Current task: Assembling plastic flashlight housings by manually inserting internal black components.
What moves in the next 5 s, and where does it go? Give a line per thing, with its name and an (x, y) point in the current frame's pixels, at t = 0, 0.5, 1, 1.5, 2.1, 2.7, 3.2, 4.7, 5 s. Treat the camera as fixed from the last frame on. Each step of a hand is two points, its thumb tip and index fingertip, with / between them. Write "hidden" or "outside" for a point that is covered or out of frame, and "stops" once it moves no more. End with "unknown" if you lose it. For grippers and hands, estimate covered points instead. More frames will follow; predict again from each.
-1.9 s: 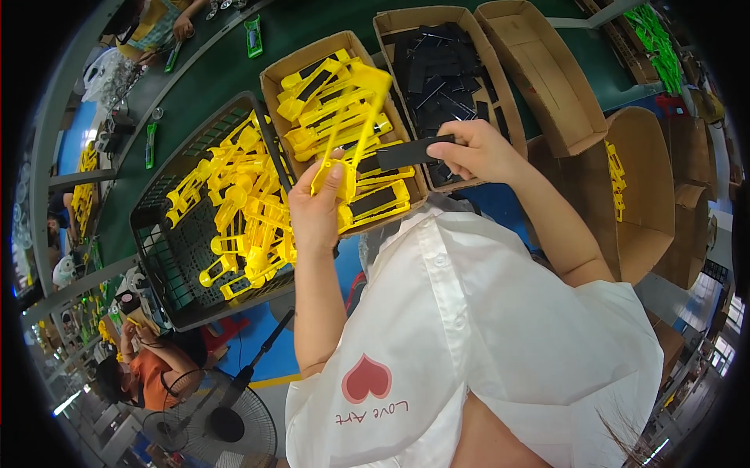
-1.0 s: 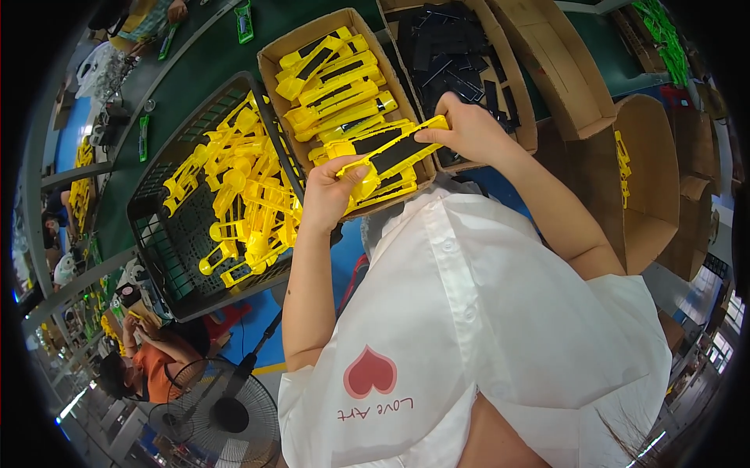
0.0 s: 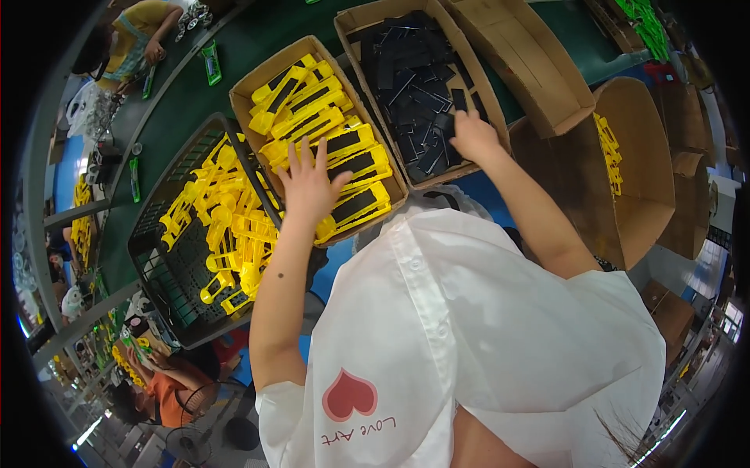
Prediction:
yellow flashlight housing: hidden hidden hidden hidden (227, 240) (290, 142) (337, 133) (267, 150) (309, 151)
black rectangular panel: hidden hidden hidden hidden (406, 111) (384, 126) (372, 156) (358, 141) (357, 156)
left hand: (345, 172)/(319, 140) (338, 185)/(308, 167) (362, 231)/(360, 225) (267, 233)/(259, 218) (216, 252)/(214, 252) (310, 188)/(315, 165) (340, 176)/(341, 164) (275, 189)/(275, 174) (294, 187)/(296, 174)
right hand: (452, 139)/(460, 121) (466, 133)/(475, 130) (470, 143)/(480, 143) (470, 137)/(481, 137) (423, 115)/(422, 116) (382, 128)/(377, 135) (386, 154)/(382, 155) (383, 140)/(382, 146) (384, 148)/(388, 151)

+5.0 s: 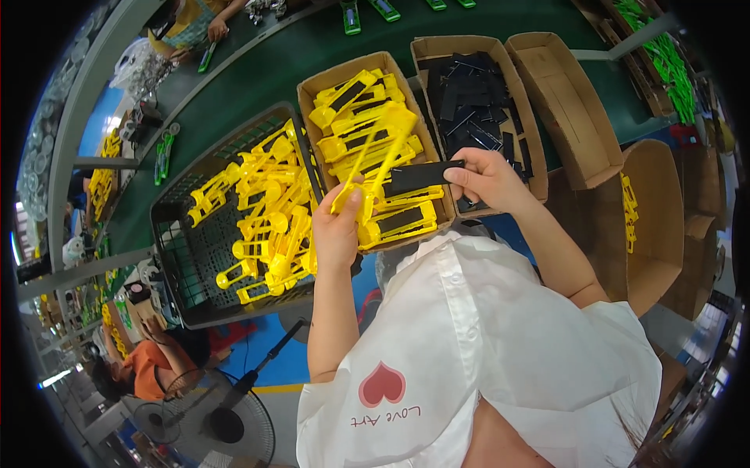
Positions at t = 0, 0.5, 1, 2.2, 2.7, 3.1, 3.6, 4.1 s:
yellow flashlight housing: (375, 161) (360, 203) (353, 213) (386, 189) (403, 193) (323, 200) (397, 177) (381, 180)
black rectangular panel: (421, 175) (367, 204) (359, 210) (390, 187) (405, 191) (316, 196) (398, 175) (378, 179)
left hand: (355, 192)/(357, 180) (358, 207)/(361, 196) (345, 212)/(350, 202) (385, 207)/(367, 212) (406, 190)/(388, 202) (324, 173)/(341, 184) (395, 169)/(397, 163) (380, 188)/(385, 167)
right hand: (447, 173)/(448, 177) (411, 186)/(416, 182) (403, 198)/(418, 194) (410, 189)/(426, 174) (410, 208)/(411, 176) (397, 225)/(401, 209) (445, 197)/(454, 185) (479, 140)/(487, 128)

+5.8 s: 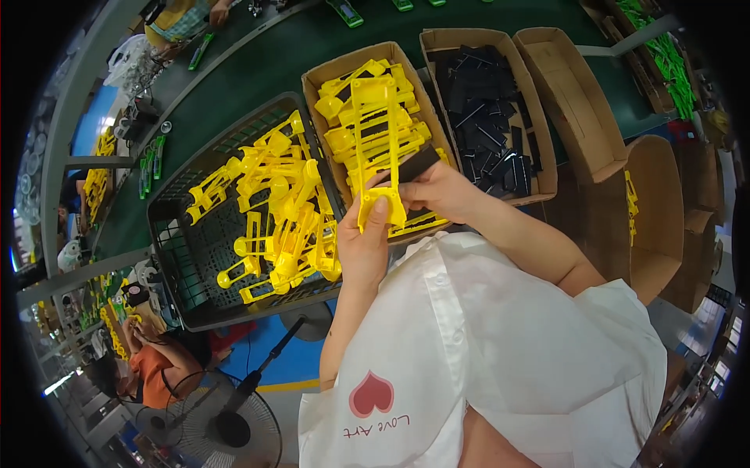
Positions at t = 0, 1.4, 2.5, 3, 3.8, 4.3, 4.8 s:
yellow flashlight housing: (376, 152) (356, 142) (355, 139) (407, 189) (406, 193) (404, 192) (414, 190)
black rectangular panel: (410, 167) (428, 149) (446, 145) (425, 185) stops
left hand: (379, 202)/(381, 181) (368, 196)/(374, 227) (362, 198)/(379, 207) (383, 201)/(383, 190) (381, 204)/(381, 196) (381, 199)/(383, 191) (390, 200)/(390, 192)
right hand: (397, 187)/(386, 173) (448, 162)/(450, 160) (472, 144)/(471, 148) (451, 177)/(460, 178) (446, 187)/(456, 188) (441, 176)/(448, 175) (438, 174)/(450, 169)

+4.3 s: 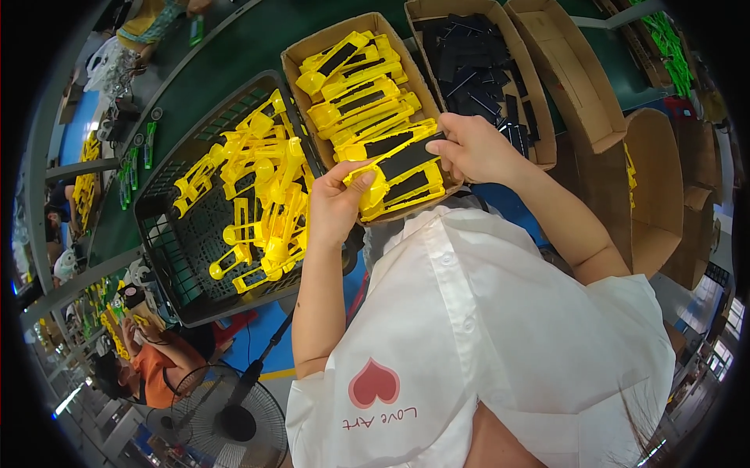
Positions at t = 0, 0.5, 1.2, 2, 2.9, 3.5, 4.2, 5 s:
yellow flashlight housing: (396, 165) (408, 162) (418, 144) (371, 114) stops
black rectangular panel: (410, 157) (416, 156) (426, 141) (378, 111) stops
yellow flashlight housing: hidden hidden hidden (276, 165) outside outside (513, 0) (529, 4)
black rectangular panel: hidden hidden hidden (499, 119) (550, 50) (541, 53) stops
left hand: (372, 174)/(372, 166) (381, 174)/(381, 166) (414, 142)/(401, 139) (288, 189)/(272, 174) outside/(535, 2) (548, 15)/(550, 22) (521, 27)/(524, 31) (541, 26)/(535, 23)
right hand: (434, 146)/(442, 145) (431, 145)/(444, 139) (426, 156)/(432, 127) (502, 109)/(498, 115) (551, 54)/(553, 61) (545, 58)/(550, 65) stops

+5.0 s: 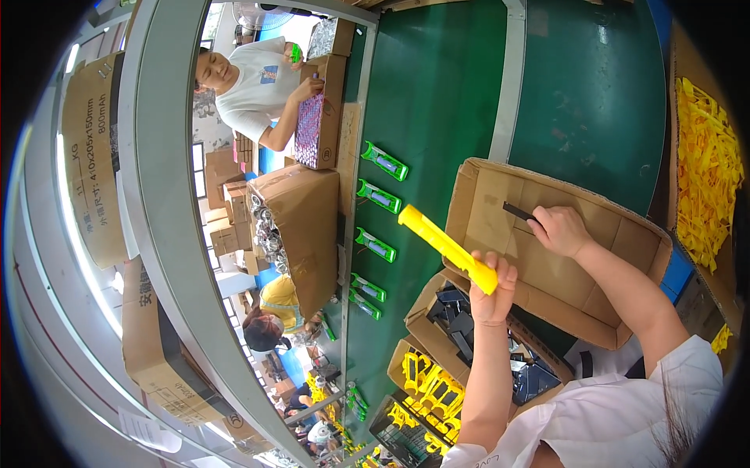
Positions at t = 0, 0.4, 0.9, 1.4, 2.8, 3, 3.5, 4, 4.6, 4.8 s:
yellow flashlight housing: (449, 249) (448, 239) (523, 277) (464, 327) (434, 418) (419, 439) (424, 460) (425, 455) (431, 458) (433, 461)
black rectangular panel: (521, 214) (521, 214) (521, 213) (523, 215) (461, 370) (440, 420) (437, 451) (442, 441) (441, 451) (442, 451)
left hand: (477, 273)/(476, 251) (461, 274)/(466, 258) (500, 306)/(507, 299) (472, 348)/(474, 339) (454, 423)/(455, 413) (441, 439)/(441, 429) (447, 443)/(442, 440) (449, 437)/(440, 437) (448, 437)/(450, 428) (451, 438)/(454, 431)
right hand: (531, 222)/(541, 221) (532, 222)/(542, 222) (530, 221)/(540, 220) (533, 221)/(543, 219) (483, 349)/(493, 344) (454, 404)/(467, 398) (447, 440)/(454, 432) (454, 428)/(457, 420) (455, 437)/(463, 430) (455, 437)/(464, 429)

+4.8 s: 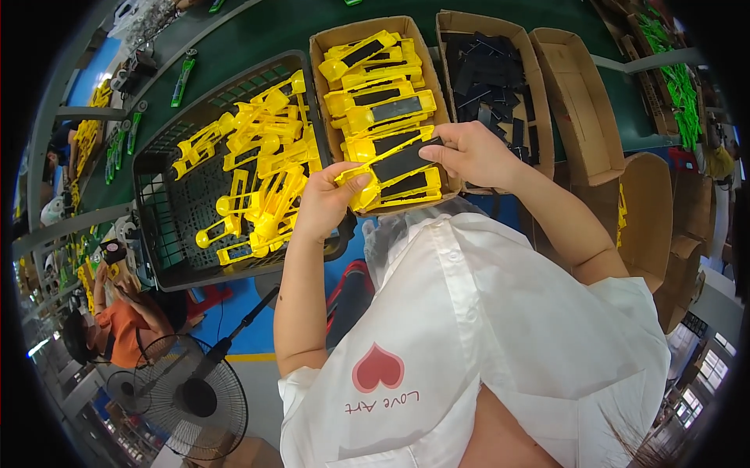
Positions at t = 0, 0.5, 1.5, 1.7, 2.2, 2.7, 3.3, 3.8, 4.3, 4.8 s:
yellow flashlight housing: (390, 167) (413, 164) (389, 138) stops
black rectangular panel: (405, 160) (415, 161) (389, 135) stops
yellow flashlight housing: hidden hidden hidden hidden (254, 150) (392, 139) (410, 163) (408, 160) (413, 167) (423, 164)
black rectangular panel: hidden hidden hidden (507, 114) (463, 128) (434, 141) (432, 154) (452, 150) (427, 161) (426, 167)
left hand: (368, 175)/(367, 169) (381, 177)/(381, 169) (380, 154)/(362, 130) (295, 153)/(287, 142) (254, 142)/(249, 140) (361, 161)/(360, 150) (389, 165)/(393, 161) (382, 169)/(388, 164) (393, 170)/(395, 164) (415, 178)/(395, 180)
right hand: (425, 156)/(433, 156) (434, 154)/(457, 135) (488, 128)/(497, 123) (498, 122)/(502, 130) (469, 121)/(470, 117) (453, 136)/(452, 136) (448, 152)/(454, 153) (466, 145)/(472, 153) (441, 158)/(456, 155) (434, 165)/(449, 150)

